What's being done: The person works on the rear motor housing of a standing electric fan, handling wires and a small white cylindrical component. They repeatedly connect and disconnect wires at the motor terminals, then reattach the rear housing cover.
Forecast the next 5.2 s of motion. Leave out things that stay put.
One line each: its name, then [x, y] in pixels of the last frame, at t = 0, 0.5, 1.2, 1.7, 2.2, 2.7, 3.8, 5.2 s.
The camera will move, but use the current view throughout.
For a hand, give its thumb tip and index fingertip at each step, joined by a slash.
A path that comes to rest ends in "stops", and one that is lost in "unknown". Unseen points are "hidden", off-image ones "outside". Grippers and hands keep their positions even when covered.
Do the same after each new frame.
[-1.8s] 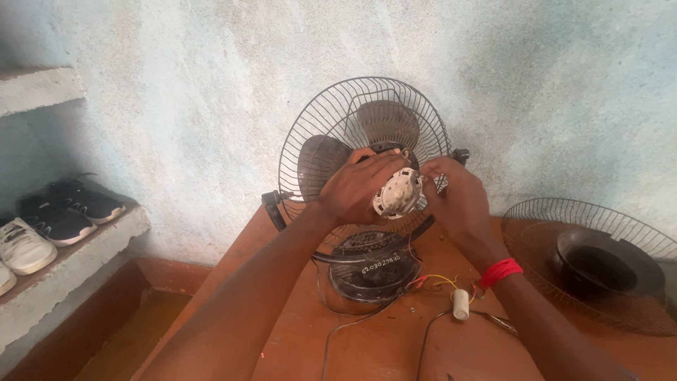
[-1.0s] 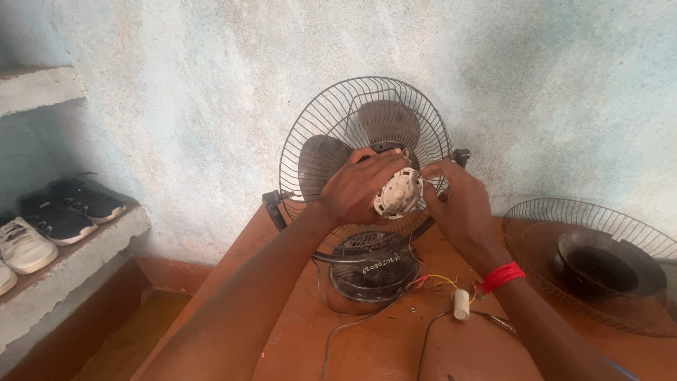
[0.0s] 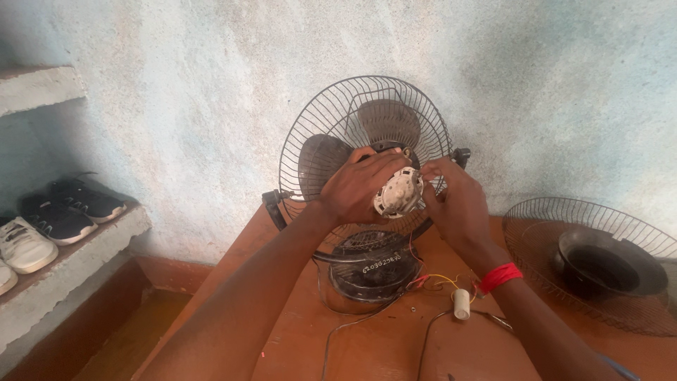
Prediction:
right hand: [424, 187]/[425, 171] [417, 182]/[425, 168] [419, 187]/[418, 176] [416, 179]/[425, 174] [423, 184]/[419, 177] [417, 180]/[426, 164] [468, 225]/[470, 216] [458, 236]/[464, 231]

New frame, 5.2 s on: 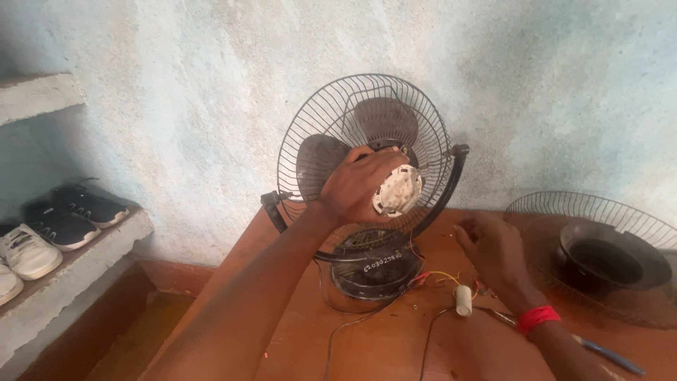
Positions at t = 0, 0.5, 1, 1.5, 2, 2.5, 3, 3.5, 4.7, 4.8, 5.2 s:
left hand: [395, 218]/[404, 158] [400, 228]/[401, 158] [398, 221]/[416, 162] [392, 224]/[410, 175] stops
right hand: [456, 230]/[462, 225] [391, 220]/[397, 216] [404, 203]/[406, 196] [406, 197]/[417, 193] [407, 215]/[402, 219] [380, 215]/[386, 213] [379, 217]/[382, 212] [380, 213]/[381, 219] [380, 214]/[384, 213] [380, 215]/[383, 213] [383, 232]/[389, 216]

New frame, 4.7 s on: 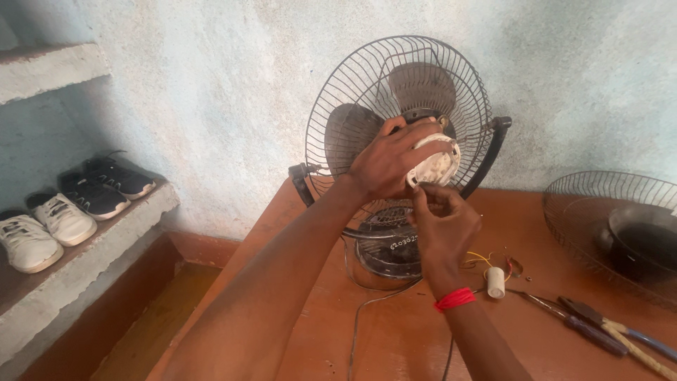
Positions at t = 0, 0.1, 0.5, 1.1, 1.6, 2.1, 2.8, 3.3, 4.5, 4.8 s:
right hand: [418, 189]/[422, 188] [417, 190]/[420, 189] [419, 208]/[425, 192] [419, 208]/[422, 196] [421, 206]/[424, 193] [420, 209]/[424, 192] [421, 218]/[426, 192] [415, 221]/[420, 195] stops

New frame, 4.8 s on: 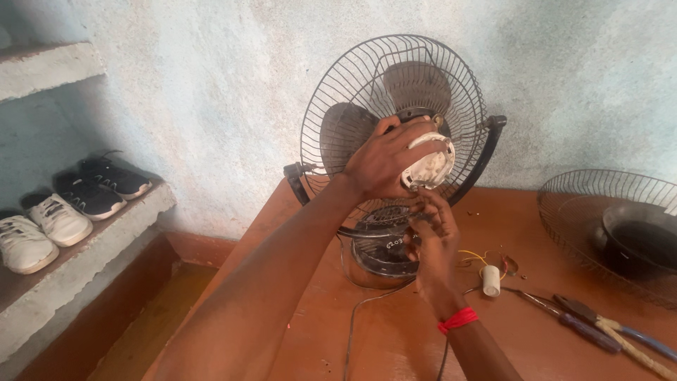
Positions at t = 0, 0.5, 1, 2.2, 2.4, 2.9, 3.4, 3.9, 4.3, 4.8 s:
left hand: [428, 199]/[444, 144] [427, 196]/[446, 145] [424, 201]/[445, 145] [425, 200]/[445, 145] [422, 201]/[444, 146] [423, 205]/[443, 148] [426, 205]/[445, 146] [425, 198]/[445, 148] [415, 205]/[443, 150] [422, 199]/[445, 148]
right hand: [412, 224]/[418, 192] [407, 211]/[415, 188] [406, 214]/[417, 187] [403, 219]/[417, 190] [405, 218]/[418, 188] [410, 214]/[422, 193] [408, 213]/[424, 190] [411, 194]/[416, 200] [407, 201]/[422, 193] [410, 200]/[420, 193]

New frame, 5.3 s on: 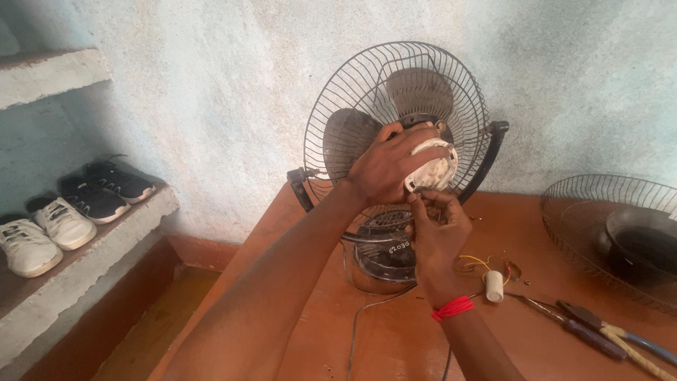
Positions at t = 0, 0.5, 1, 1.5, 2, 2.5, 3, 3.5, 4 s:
right hand: [411, 196]/[420, 195] [413, 194]/[421, 196] [413, 195]/[420, 200] [414, 192]/[420, 199] [414, 193]/[422, 195] [416, 196]/[423, 195] [417, 195]/[419, 190] [416, 195]/[422, 189] [419, 198]/[446, 201]

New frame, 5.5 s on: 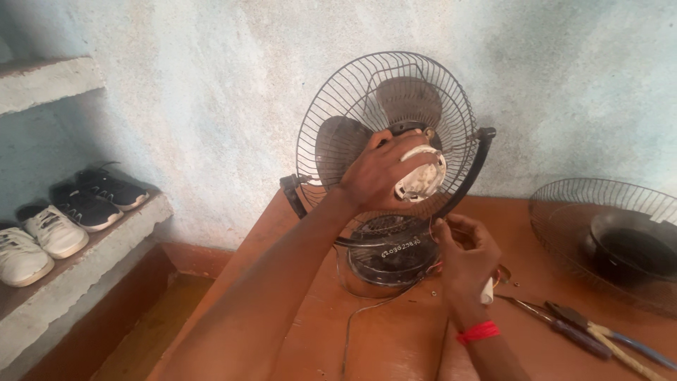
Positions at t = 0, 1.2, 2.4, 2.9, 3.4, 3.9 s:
long thin metal screw: hidden hidden [438, 182] [454, 190] [494, 194] hidden
left hand: [420, 208]/[435, 157] [420, 207]/[436, 153] [422, 203]/[432, 147] [433, 203]/[434, 145] [486, 191]/[512, 163] [506, 232]/[499, 230]
right hand: [440, 223]/[448, 217] [519, 275]/[524, 270] [436, 185]/[428, 186] [459, 198]/[450, 204] [506, 203]/[500, 213] [523, 248]/[519, 230]

